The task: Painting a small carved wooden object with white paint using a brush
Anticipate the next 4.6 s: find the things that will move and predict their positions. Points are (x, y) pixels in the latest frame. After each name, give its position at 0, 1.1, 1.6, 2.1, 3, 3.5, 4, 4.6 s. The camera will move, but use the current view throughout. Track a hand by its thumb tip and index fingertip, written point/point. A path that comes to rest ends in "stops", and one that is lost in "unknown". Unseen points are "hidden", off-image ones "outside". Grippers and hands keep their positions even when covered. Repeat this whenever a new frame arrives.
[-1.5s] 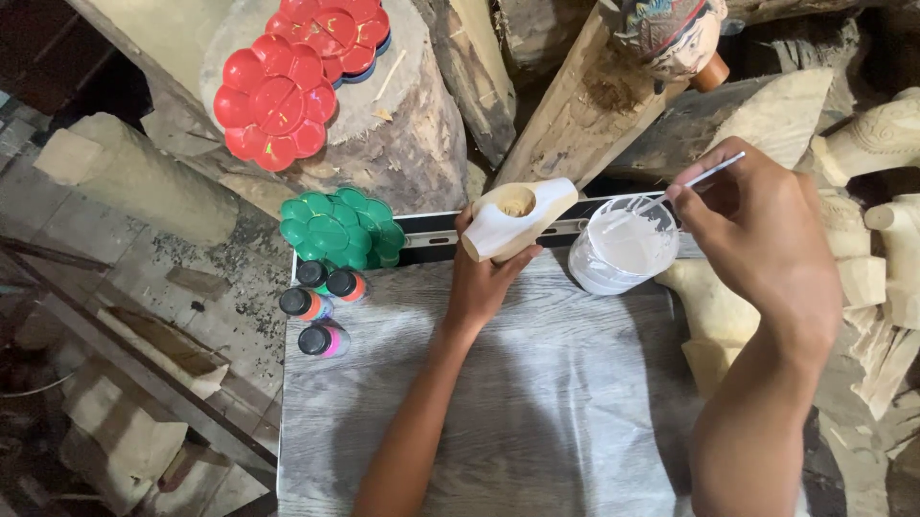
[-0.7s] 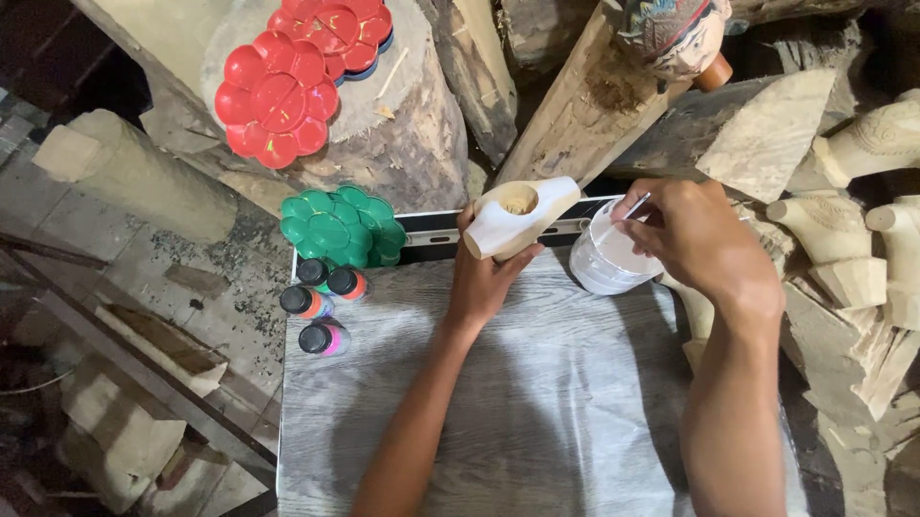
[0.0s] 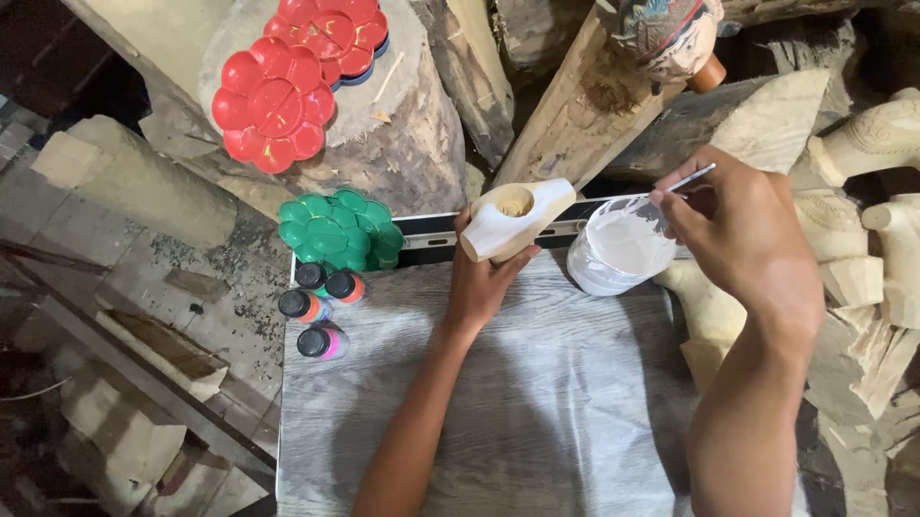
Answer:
thin white paintbrush: (670, 188) (672, 191) (691, 189) (668, 185) (629, 193) (633, 190) (638, 185) (647, 179)
right hand: (664, 197)/(661, 202) (659, 204)/(663, 196) (675, 194)/(683, 196) (665, 184)/(682, 179) (620, 198)/(640, 194) (626, 193)/(641, 188) (635, 189)/(646, 185) (650, 181)/(655, 181)

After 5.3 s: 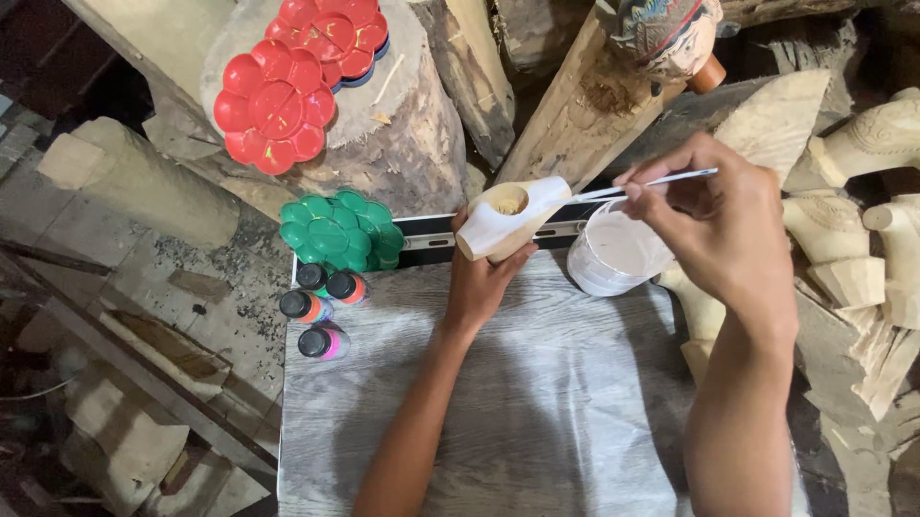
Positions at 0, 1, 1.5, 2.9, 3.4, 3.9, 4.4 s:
thin white paintbrush: (631, 187) (655, 173) (652, 176) (656, 170) (658, 172) (637, 183) (638, 181)
right hand: (629, 190)/(641, 187) (660, 175)/(668, 166) (654, 177)/(666, 172) (660, 174)/(669, 164) (662, 172)/(671, 165) (635, 184)/(645, 179) (636, 181)/(644, 183)

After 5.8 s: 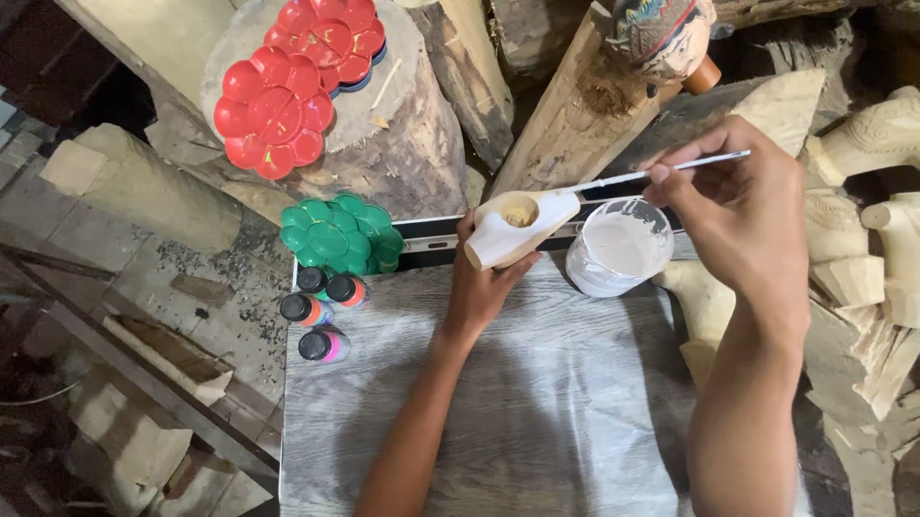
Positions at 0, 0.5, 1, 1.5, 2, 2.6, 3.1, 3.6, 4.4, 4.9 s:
thin white paintbrush: (650, 172) (658, 178) (651, 174) (665, 173) (666, 175) (642, 169) (656, 165) (657, 170) (635, 175) (628, 178)
right hand: (661, 166)/(668, 163) (651, 174)/(670, 175) (652, 166)/(668, 168) (663, 171)/(678, 168) (668, 166)/(684, 164) (642, 161)/(658, 163) (660, 157)/(679, 161) (658, 157)/(678, 160) (635, 170)/(644, 166) (629, 172)/(640, 171)

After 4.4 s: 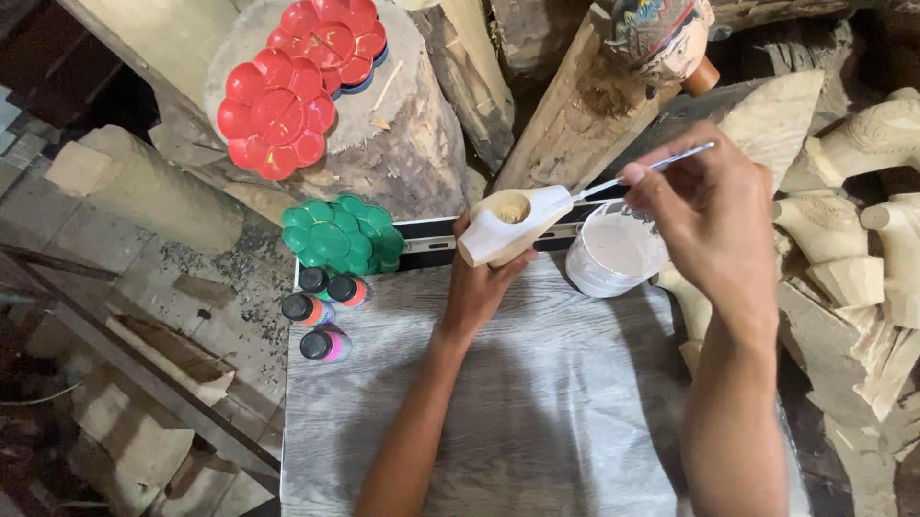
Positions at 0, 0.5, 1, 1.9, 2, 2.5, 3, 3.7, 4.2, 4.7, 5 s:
thin white paintbrush: (632, 175) (626, 179) (637, 169) (657, 167) (646, 177) (618, 189) (625, 192) (616, 190) (652, 173) (640, 170) (643, 175)
right hand: (632, 170)/(642, 167) (627, 172)/(637, 172) (635, 163)/(644, 164) (657, 155)/(679, 162) (637, 171)/(653, 168) (597, 192)/(611, 192) (606, 194)/(616, 191) (595, 195)/(607, 193) (651, 164)/(670, 161) (642, 160)/(654, 165) (639, 173)/(657, 165)

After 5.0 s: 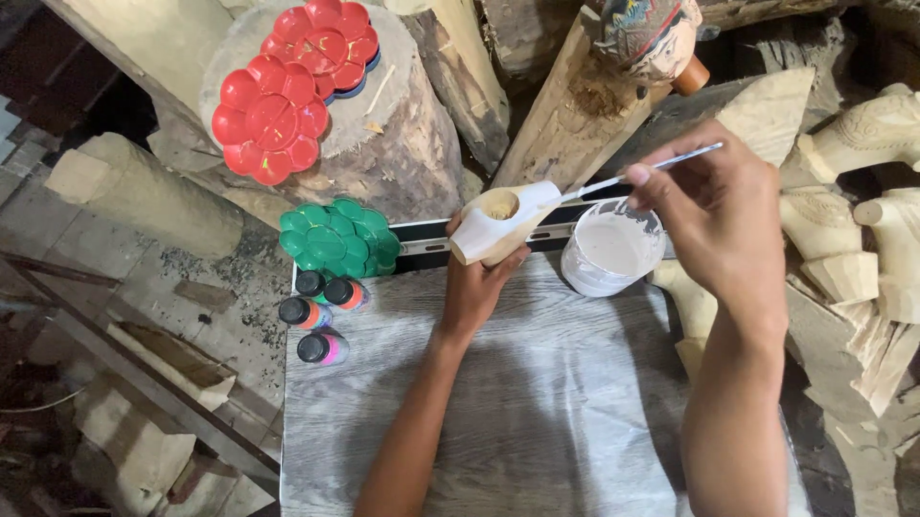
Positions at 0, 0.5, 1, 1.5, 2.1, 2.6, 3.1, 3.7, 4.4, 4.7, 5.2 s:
thin white paintbrush: (631, 175) (672, 170) (618, 211) (620, 210) (638, 202) (624, 204) (671, 184) (676, 178) (577, 203) (539, 218) (534, 217)
left hand: (524, 248)/(492, 206) (523, 249)/(486, 208) (523, 250)/(486, 205) (524, 250)/(484, 205) (524, 250)/(486, 207) (524, 251)/(476, 206) (521, 246)/(474, 203) (519, 249)/(468, 208) (506, 236)/(458, 204) (509, 236)/(464, 209) (510, 237)/(466, 209)
right hand: (628, 173)/(645, 164) (673, 163)/(681, 164) (605, 224)/(600, 234) (608, 224)/(604, 229) (627, 214)/(625, 212) (610, 220)/(604, 221) (654, 186)/(672, 189) (667, 176)/(676, 175) (572, 210)/(590, 198) (537, 217)/(538, 218) (530, 218)/(533, 215)

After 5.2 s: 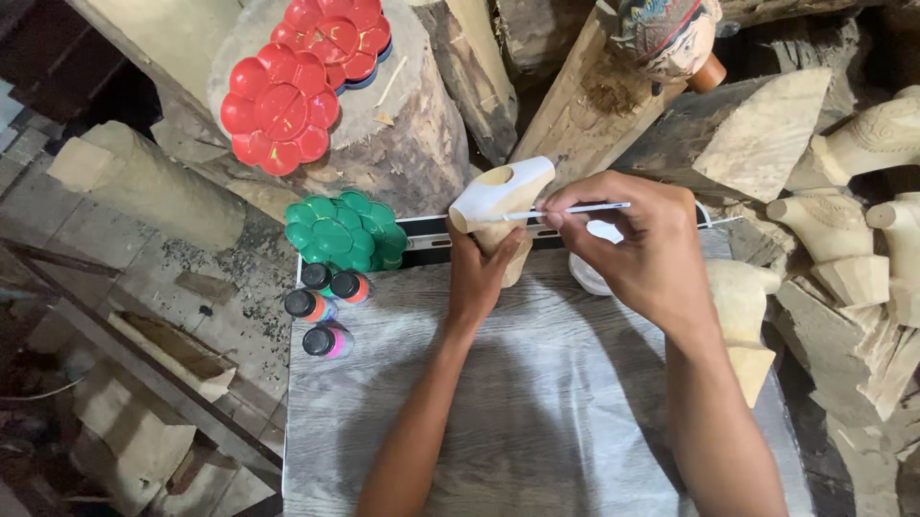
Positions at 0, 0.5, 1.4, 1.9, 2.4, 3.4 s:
carved wooden puppet torso, partly painted white: (500, 211) (502, 211) (507, 258) (510, 259) (517, 258) (517, 258)
thin white paintbrush: (551, 213) (559, 207) (626, 181) (623, 177) (631, 159) (621, 173)
left hand: (520, 233)/(475, 204) (520, 234)/(474, 207) (521, 288)/(481, 235) (523, 300)/(475, 228) (404, 248)/(402, 224) (531, 192)/(531, 186)
right hand: (546, 213)/(549, 210) (555, 206)/(564, 203) (633, 181)/(648, 171) (628, 175)/(644, 169) (642, 152)/(663, 144) (615, 167)/(640, 160)

